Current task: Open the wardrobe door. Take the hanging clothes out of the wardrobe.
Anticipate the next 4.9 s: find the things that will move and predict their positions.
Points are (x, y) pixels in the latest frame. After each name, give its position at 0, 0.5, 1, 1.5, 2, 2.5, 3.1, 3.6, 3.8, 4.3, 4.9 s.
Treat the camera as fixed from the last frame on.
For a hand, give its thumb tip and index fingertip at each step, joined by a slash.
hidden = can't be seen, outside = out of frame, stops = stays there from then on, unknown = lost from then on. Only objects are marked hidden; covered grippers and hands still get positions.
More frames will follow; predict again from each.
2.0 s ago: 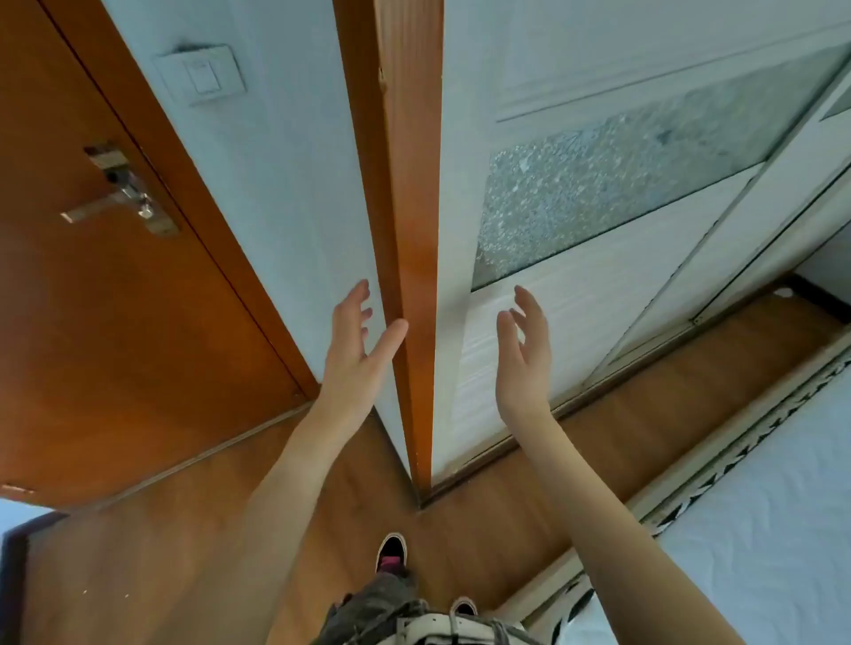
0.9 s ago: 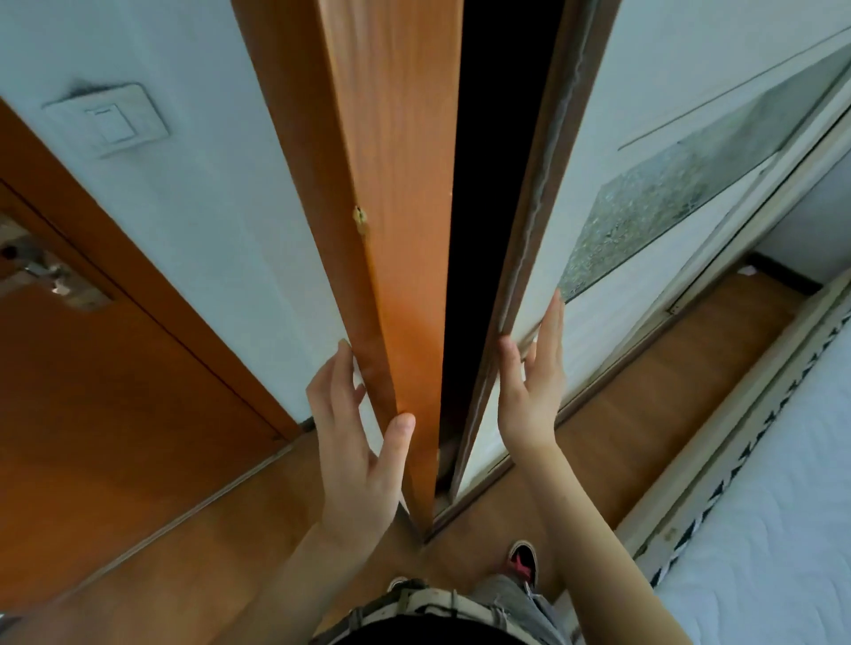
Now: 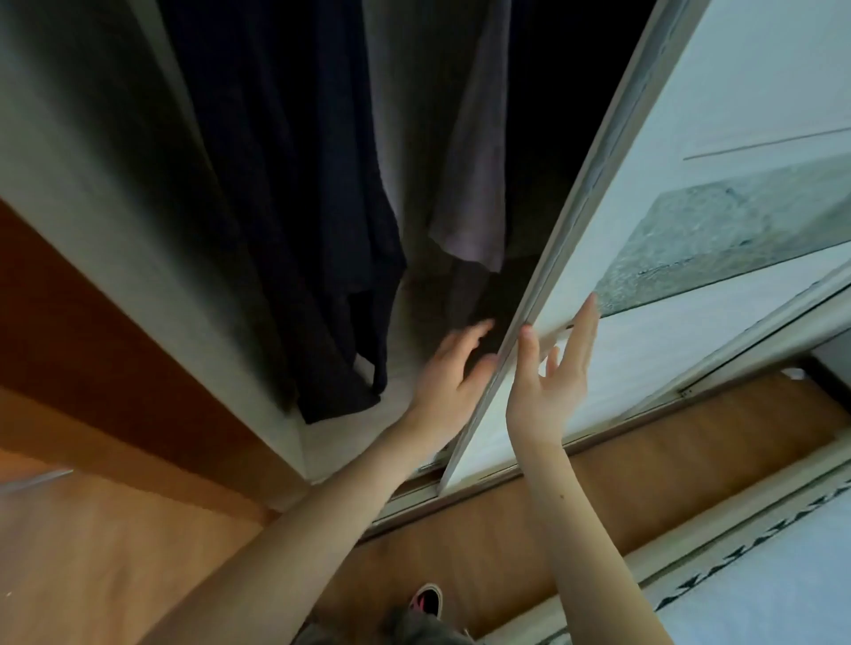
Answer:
white sliding wardrobe door: (698, 273) outside outside outside (810, 278) stops
black trousers on purple hanger: (286, 226) (286, 226) (286, 226) (286, 226) (286, 226) (286, 226) (287, 105) (289, 112) (309, 243) (339, 456) (370, 489)
black Li-Ning T-shirt on blue hanger: (348, 173) (348, 173) (348, 173) (348, 173) (348, 173) (348, 173) (377, 85) (412, 82) (438, 179) (464, 469) outside
left hand: (499, 353)/(503, 322) (635, 314)/(652, 291) (730, 281)/(722, 291) (722, 303)/(717, 289) (537, 223)/(551, 191) outside outside outside outside (328, 367)/(337, 399) outside
right hand: (532, 325)/(592, 299) (659, 289)/(710, 266) (754, 258)/(794, 242) (772, 254)/(811, 239) (622, 198)/(611, 183) outside outside outside outside (479, 363)/(459, 376) outside

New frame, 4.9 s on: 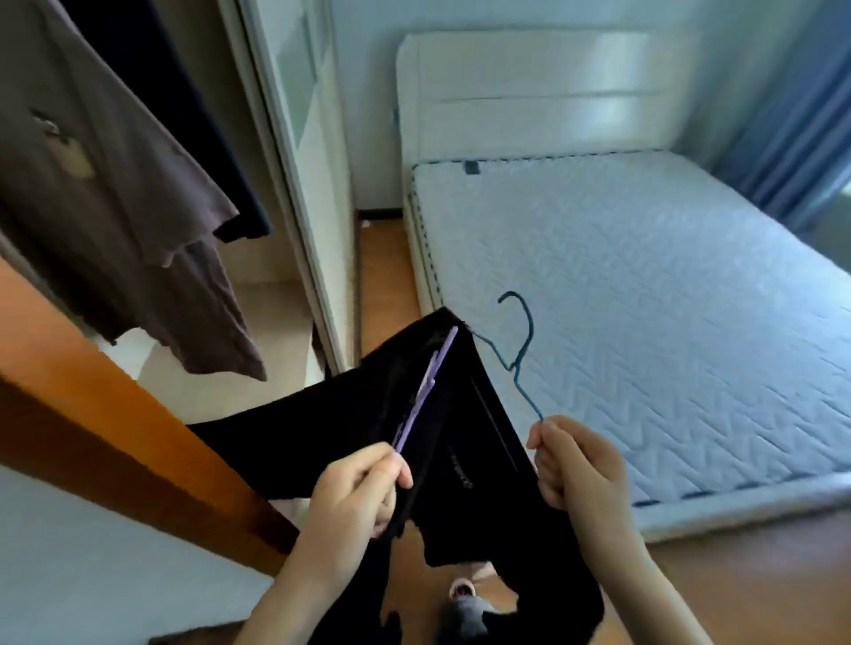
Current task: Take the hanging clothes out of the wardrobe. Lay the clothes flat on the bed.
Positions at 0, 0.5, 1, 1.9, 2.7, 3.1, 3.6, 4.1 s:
black trousers on purple hanger: (319, 446) (588, 564) (733, 631) outside outside outside outside (746, 327)
black Li-Ning T-shirt on blue hanger: (492, 499) outside outside outside outside outside outside outside
left hand: (393, 453)/(398, 491) outside outside outside outside outside outside (755, 257)/(751, 265)
right hand: (540, 434)/(534, 458) outside outside outside outside outside outside (826, 272)/(822, 278)

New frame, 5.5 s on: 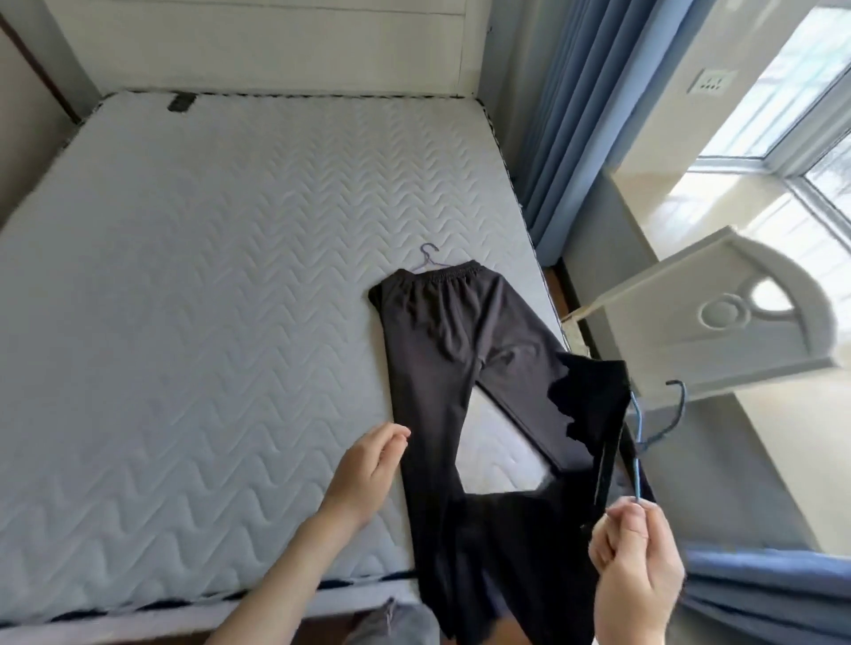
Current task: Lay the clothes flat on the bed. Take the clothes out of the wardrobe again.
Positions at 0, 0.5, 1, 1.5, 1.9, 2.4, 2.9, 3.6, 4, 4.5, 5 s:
black Li-Ning T-shirt on blue hanger: (558, 532) outside outside (213, 471) (273, 430) (281, 404) (286, 407) (219, 447) (219, 447) (219, 447) hidden
left hand: (401, 439)/(414, 440) outside outside/(48, 593) (155, 391)/(162, 378) (175, 386)/(180, 374) (168, 386)/(175, 372) (168, 389)/(176, 372) outside outside outside outside
right hand: (629, 504)/(605, 517) outside outside (237, 355)/(222, 350) (260, 316)/(256, 317) (265, 291)/(262, 294) (261, 295)/(268, 293) (112, 533)/(80, 542) outside outside outside

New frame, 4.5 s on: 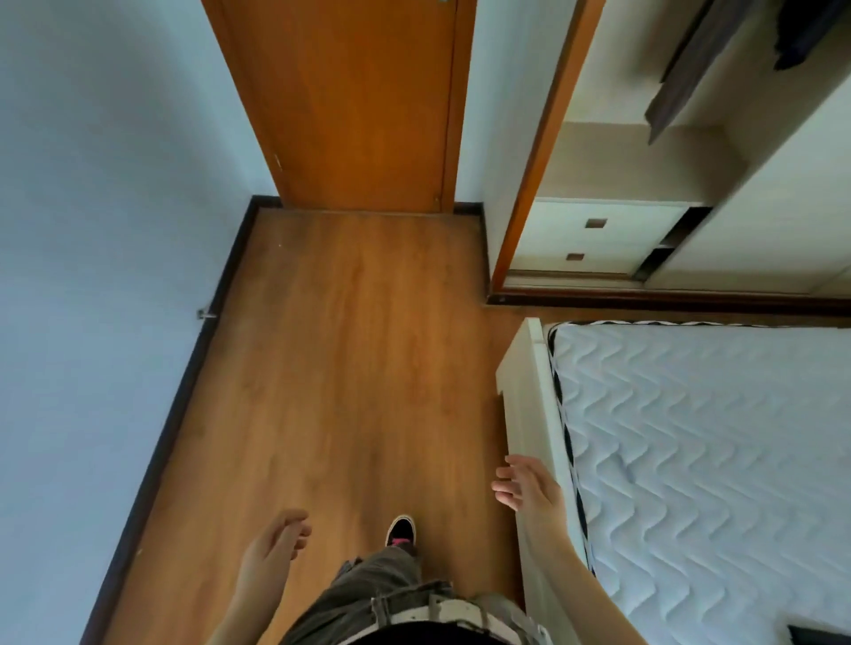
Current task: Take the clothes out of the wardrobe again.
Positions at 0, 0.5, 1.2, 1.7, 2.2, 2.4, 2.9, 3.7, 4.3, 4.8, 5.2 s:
mauve T-shirt on blue hanger: (691, 66) (691, 66) (691, 66) (691, 66) (691, 66) (691, 66) outside outside (660, 74) (762, 133) outside
navy printed shorts on purple hanger: (804, 29) (804, 29) (804, 29) (804, 29) (804, 29) (804, 29) outside outside (747, 189) (753, 265) (716, 320)
left hand: (294, 520)/(312, 523) (424, 266)/(435, 269) (493, 157)/(498, 164) (635, 107)/(639, 112) (688, 23)/(702, 20) outside outside outside outside outside outside
right hand: (516, 470)/(501, 466) (574, 337)/(565, 335) (621, 173)/(612, 169) (697, 180)/(689, 173) outside outside outside outside outside/(849, 31) outside outside

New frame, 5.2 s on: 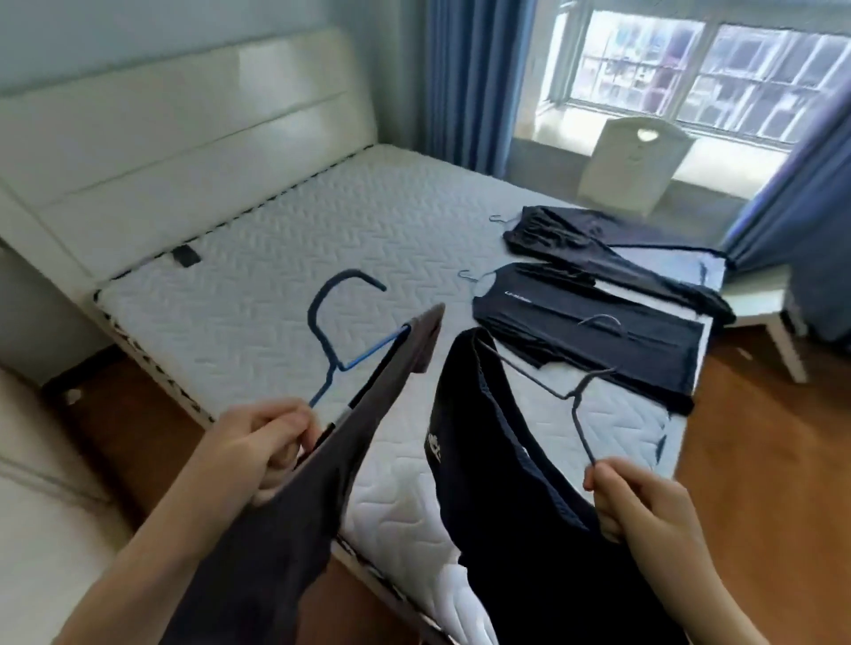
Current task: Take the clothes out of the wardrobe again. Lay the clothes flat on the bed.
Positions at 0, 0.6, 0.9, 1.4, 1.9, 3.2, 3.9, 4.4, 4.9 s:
mauve T-shirt on blue hanger: (286, 532) (450, 337) (500, 267) (427, 329) (332, 334) (296, 338) (358, 353) stops
navy printed shorts on purple hanger: (545, 532) (710, 585) (734, 590) (579, 475) (475, 393) (396, 367) hidden hidden hidden
left hand: (307, 415)/(313, 455) (502, 193)/(498, 219) (515, 128)/(511, 142) (385, 249)/(383, 251) (286, 291)/(287, 295) (251, 314)/(252, 313) unknown
right hand: (596, 468)/(589, 501) (844, 493)/(799, 503) outside/(813, 468) (570, 369)/(558, 386) (403, 340)/(392, 339) (312, 329)/(305, 332) unknown

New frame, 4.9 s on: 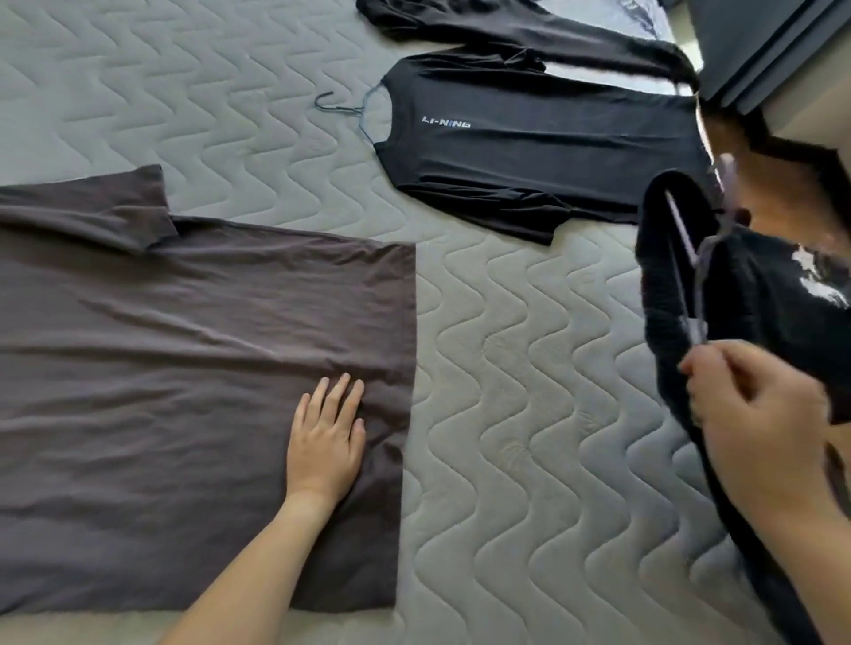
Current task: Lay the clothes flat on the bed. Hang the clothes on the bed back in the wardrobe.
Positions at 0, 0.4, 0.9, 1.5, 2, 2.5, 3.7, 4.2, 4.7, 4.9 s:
navy printed shorts on purple hanger: hidden (612, 426) (598, 414) (538, 371) stops

